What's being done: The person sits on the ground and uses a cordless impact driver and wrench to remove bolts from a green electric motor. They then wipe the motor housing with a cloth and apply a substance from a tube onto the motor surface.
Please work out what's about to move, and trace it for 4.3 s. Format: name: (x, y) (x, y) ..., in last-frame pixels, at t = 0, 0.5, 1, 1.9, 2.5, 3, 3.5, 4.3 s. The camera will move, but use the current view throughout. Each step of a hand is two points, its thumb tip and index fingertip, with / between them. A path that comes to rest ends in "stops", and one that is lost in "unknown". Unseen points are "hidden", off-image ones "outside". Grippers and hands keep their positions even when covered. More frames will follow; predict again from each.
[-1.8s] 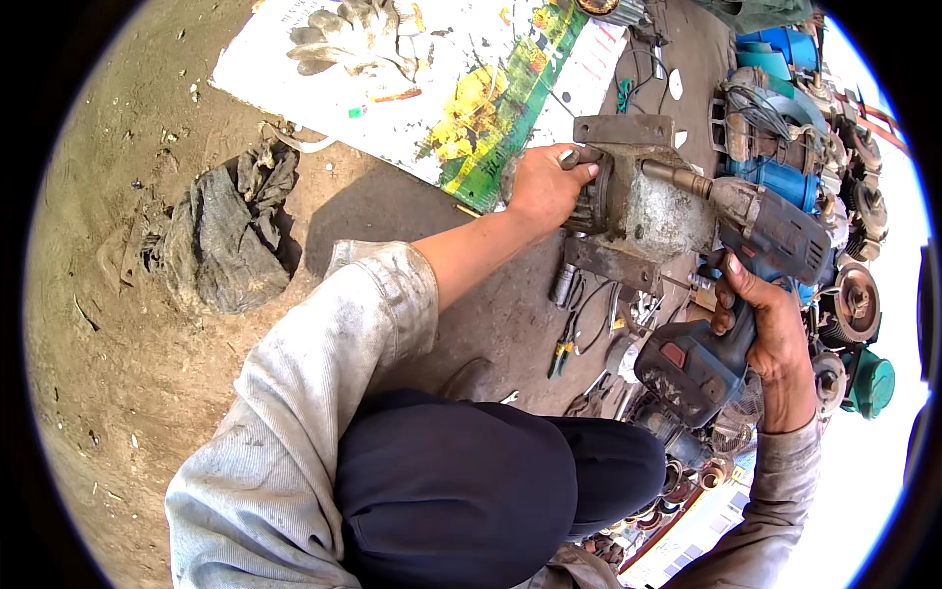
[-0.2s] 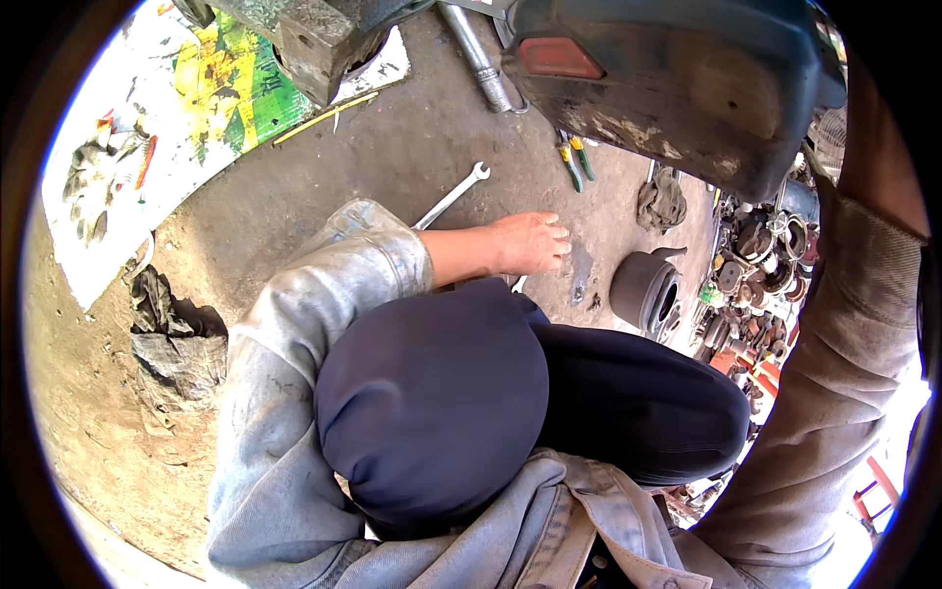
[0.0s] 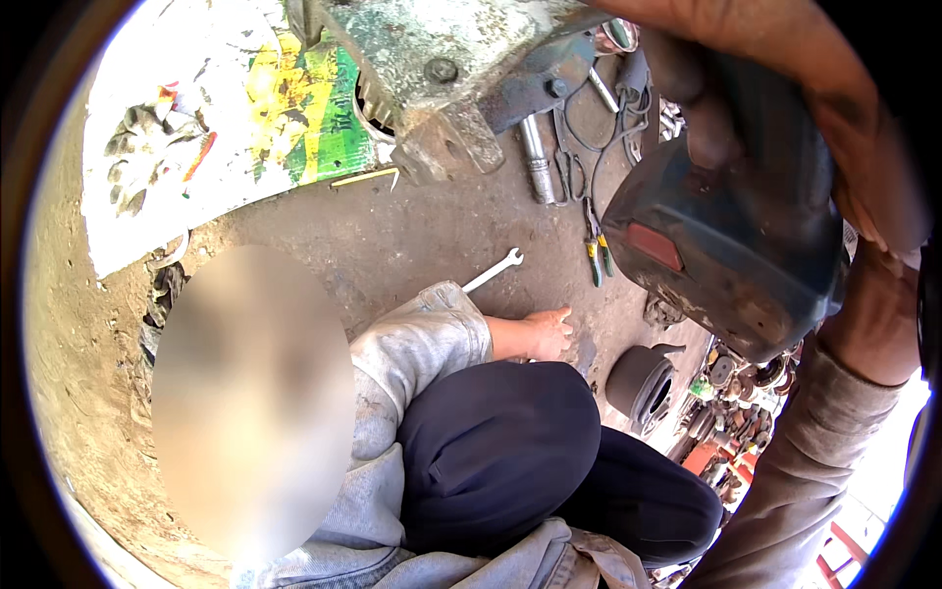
cordless impact driver: (729, 206) (728, 13) (732, 12) (738, 12) (738, 7) (826, 106) (832, 103) (819, 99)
open-end wrench: (523, 336) (505, 256) (343, 104) (366, 78) (309, 6) (393, 3) (376, 154) (392, 141)
long steel socket: hidden outside outside outside outside (581, 13) (572, 42) (617, 48)
left hand: (541, 353)/(537, 349) (488, 293)/(486, 279) (354, 131)/(367, 101) (402, 107)/(387, 67) (374, 44)/outside (474, 33)/(507, 56) (381, 178)/(409, 148) (405, 169)/(429, 148)
right hand: (591, 56)/(640, 68) (619, 9)/(652, 19) (663, 2)/outside (668, 13)/outside (681, 27)/(705, 24) (770, 123)/(771, 78) (788, 139)/(778, 88) (783, 152)/(787, 121)

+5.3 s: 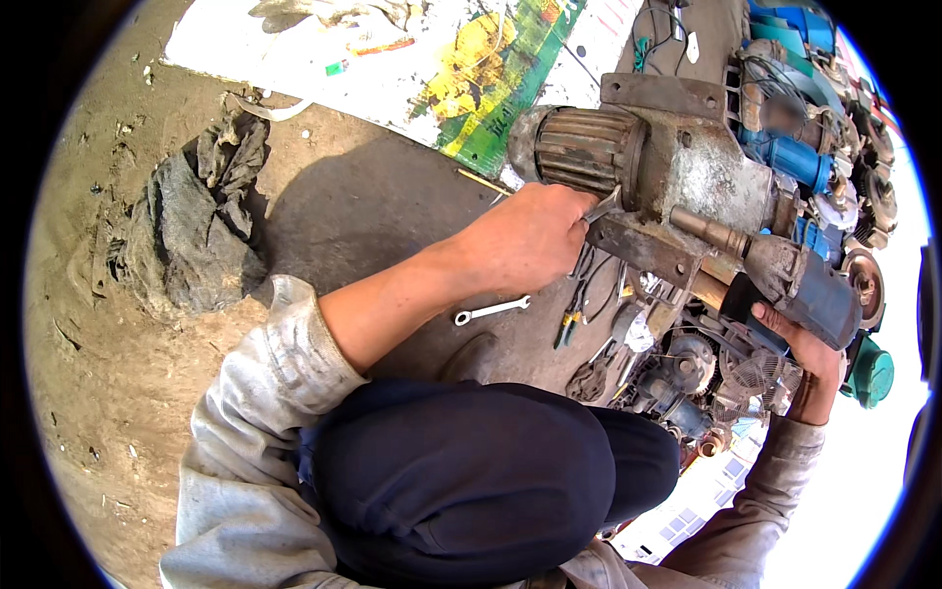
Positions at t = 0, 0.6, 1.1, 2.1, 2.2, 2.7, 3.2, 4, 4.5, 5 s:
cordless impact driver: (787, 294) (789, 291) (832, 353) (577, 364) (571, 363) (547, 343) (552, 350) stops
open-end wrench: (598, 209) (737, 221) (673, 268) (583, 325) (572, 326) (485, 278) hidden (509, 183) (510, 238) (490, 228)
long steel socket: (704, 228) (726, 241) (744, 269) hidden hidden (524, 314) (535, 316) stops
left hand: (581, 223)/(588, 214) (690, 248)/(699, 230) (746, 348)/(754, 308) (569, 337)/(566, 329) (561, 337)/(556, 327) (471, 299)/(467, 283) (139, 525)/(117, 494) (533, 208)/(527, 212) (525, 254)/(516, 246) (491, 243)/(485, 234)
right hand: (755, 313)/(773, 277) (760, 314)/(779, 285) (758, 317)/(780, 287) (565, 368)/(556, 354) (556, 368)/(548, 359) (561, 336)/(567, 330) (613, 234)/(607, 226) (763, 189)/(783, 165) (808, 198)/(812, 183) (816, 204)/(821, 190)

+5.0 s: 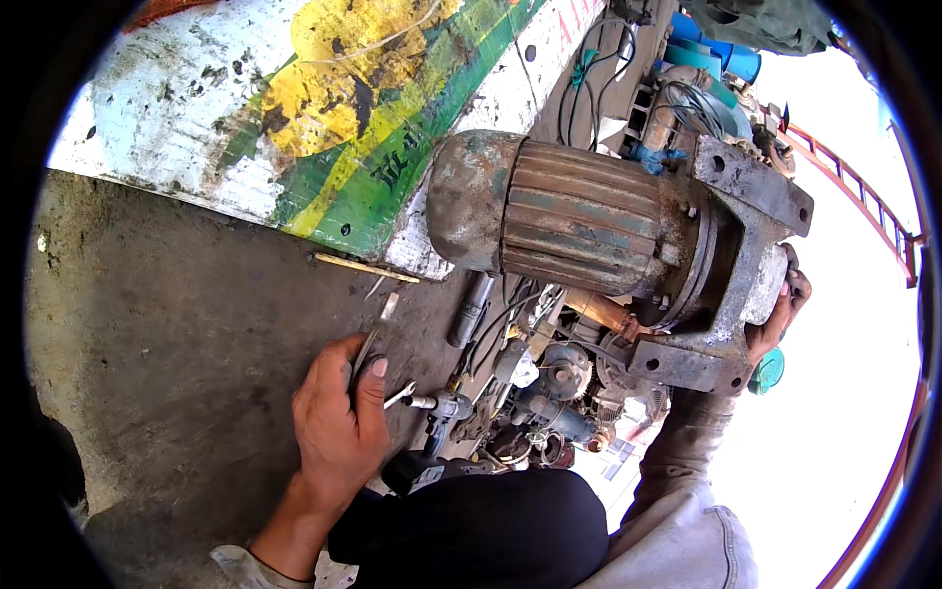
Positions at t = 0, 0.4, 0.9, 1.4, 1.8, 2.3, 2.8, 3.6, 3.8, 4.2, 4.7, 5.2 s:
open-end wrench: (369, 337) (384, 333) (379, 335) (369, 339) (368, 314) (342, 456) (793, 326) hidden hidden hidden hidden hidden
green electric gear motor: (626, 236) (626, 236) (626, 236) (626, 236) (626, 236) (626, 236) (636, 235) (480, 240) (413, 267) (315, 338) (238, 354) (218, 356)
left hand: (376, 365)/(362, 345) (362, 366)/(361, 333) (358, 368)/(356, 337) (355, 366)/(354, 336) (368, 349)/(357, 329) (395, 481)/(372, 441) (763, 352)/(798, 308) (835, 479)/(897, 418) unknown
right hand: (776, 292)/(783, 275) (774, 261)/(772, 241) (772, 244)/(774, 229) (756, 266)/(761, 250) (754, 262)/(760, 254) (762, 347)/(789, 338) (720, 339)/(721, 298) (496, 218)/(480, 181) (494, 205)/(478, 163) (497, 195)/(503, 153) (490, 222)/(527, 165) (483, 252)/(537, 186)

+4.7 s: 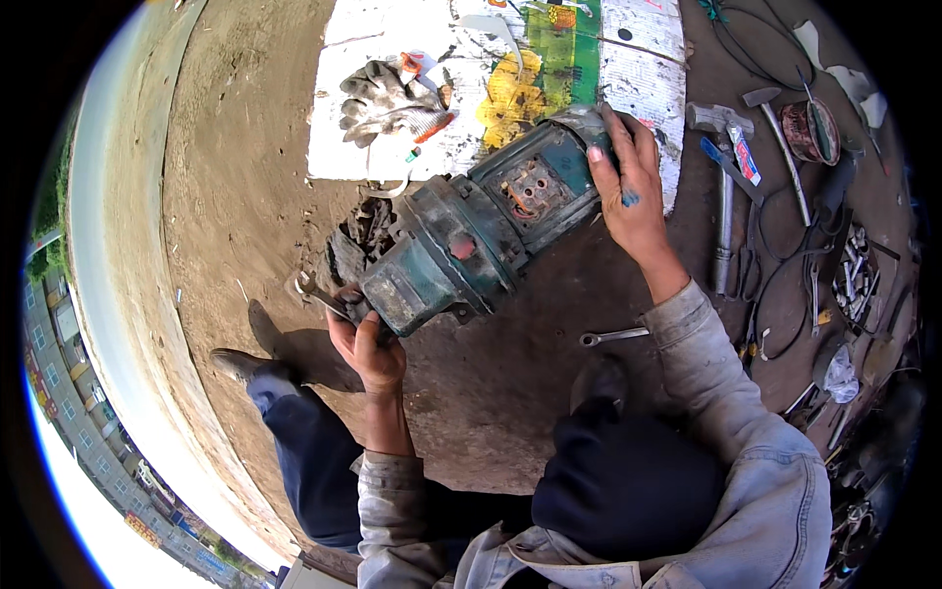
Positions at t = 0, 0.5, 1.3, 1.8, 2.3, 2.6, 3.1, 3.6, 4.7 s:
cordless impact driver: (720, 381) (720, 381) (720, 381) (720, 381) (720, 381) (720, 381) (721, 369) (693, 371) (639, 302)
open-end wrench: (327, 299) (358, 302) (368, 300) (274, 351) (384, 291) (421, 304) (410, 307) (368, 303) (494, 340)
long steel socket: (685, 345) (685, 345) (685, 345) (685, 345) (685, 345) (685, 345) (687, 328) (635, 285) (547, 257)
left hand: (367, 315)/(349, 286) (390, 321)/(372, 288) (386, 313)/(359, 286) (284, 374)/(285, 351) (375, 334)/(378, 323) (402, 333)/(404, 320) (386, 335)/(396, 322) (368, 322)/(364, 320) (513, 346)/(475, 306)
right hand: (591, 150)/(606, 109) (580, 165)/(594, 118) (554, 343)/(552, 322) (545, 370)/(541, 359) (549, 353)/(549, 340) (669, 360)/(686, 350) (695, 390)/(709, 378) (673, 365)/(684, 341) (629, 280)/(621, 272)

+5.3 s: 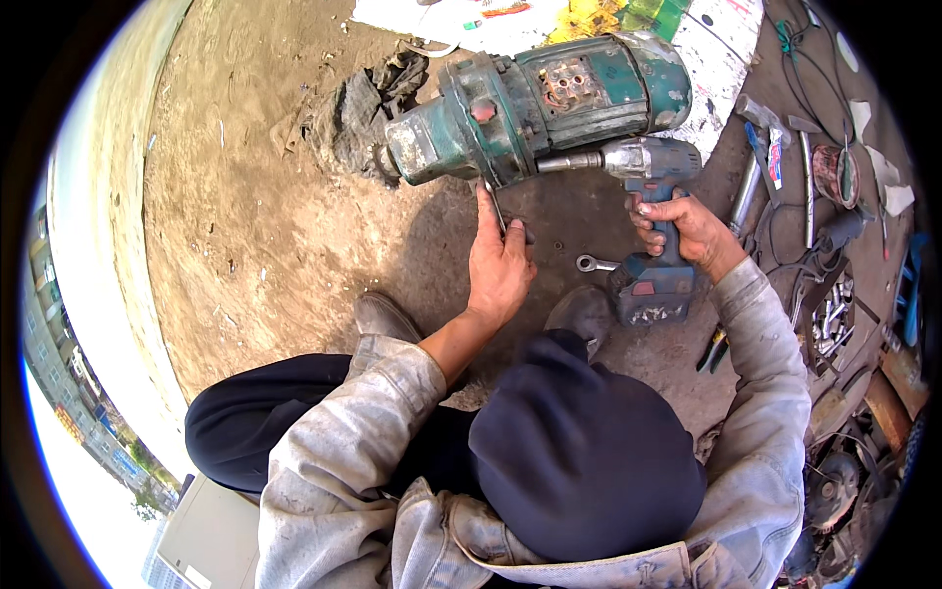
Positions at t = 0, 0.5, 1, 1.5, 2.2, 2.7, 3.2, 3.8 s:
cordless impact driver: (655, 224) (655, 221) (657, 217) (679, 196) (687, 178) (681, 161) (674, 168) (665, 157)
open-end wrench: (499, 219) (499, 218) (542, 229) (504, 210) (488, 182) stops
long steel socket: (567, 162) (567, 162) (574, 166) (584, 130) (576, 122) (570, 125) (568, 123) (562, 120)
left hand: (521, 226)/(477, 184) (521, 223)/(476, 184) (554, 246)/(540, 213) (524, 223)/(516, 198) (508, 200)/(469, 157) (507, 198)/(465, 158) (506, 196)/(463, 158) (504, 193)/(471, 155)
right hand: (641, 207)/(636, 204) (638, 203)/(633, 200) (645, 210)/(638, 201) (678, 188)/(654, 180) (673, 168)/(660, 164) (663, 176)/(653, 152) (650, 181)/(641, 156) (641, 174)/(637, 152)

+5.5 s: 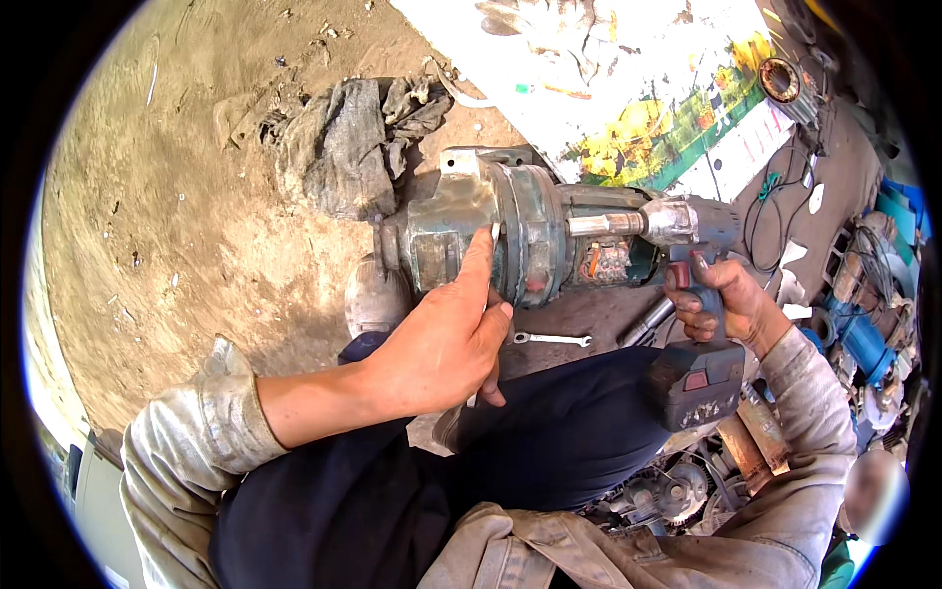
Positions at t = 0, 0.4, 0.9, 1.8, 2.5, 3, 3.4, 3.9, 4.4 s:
cordless impact driver: (699, 302) (694, 304) (692, 304) (703, 306) (704, 307) (729, 299) (728, 303) (719, 291) (724, 243)
open-end wrench: (492, 272) (505, 275) (500, 278) (472, 182) (641, 194) (642, 208) (651, 193) (649, 164) (619, 141)
long steel socket: (601, 224) (599, 226) (596, 226) (596, 227) (595, 227) (600, 231) (612, 215) (612, 188) (607, 178)
left hand: (501, 312)/(480, 238) (517, 323)/(478, 251) (514, 320)/(479, 248) (488, 200)/(489, 162) (617, 237)/(619, 210) (606, 250)/(600, 224) (630, 220)/(627, 203) (641, 191)/(629, 192) (635, 164)/(625, 175)
right hand: (699, 250)/(673, 284) (691, 261)/(671, 287) (690, 263)/(666, 284) (677, 276)/(705, 281) (680, 276)/(699, 284) (712, 266)/(736, 285) (718, 267)/(736, 285) (701, 257)/(717, 270) (695, 245)/(713, 219)

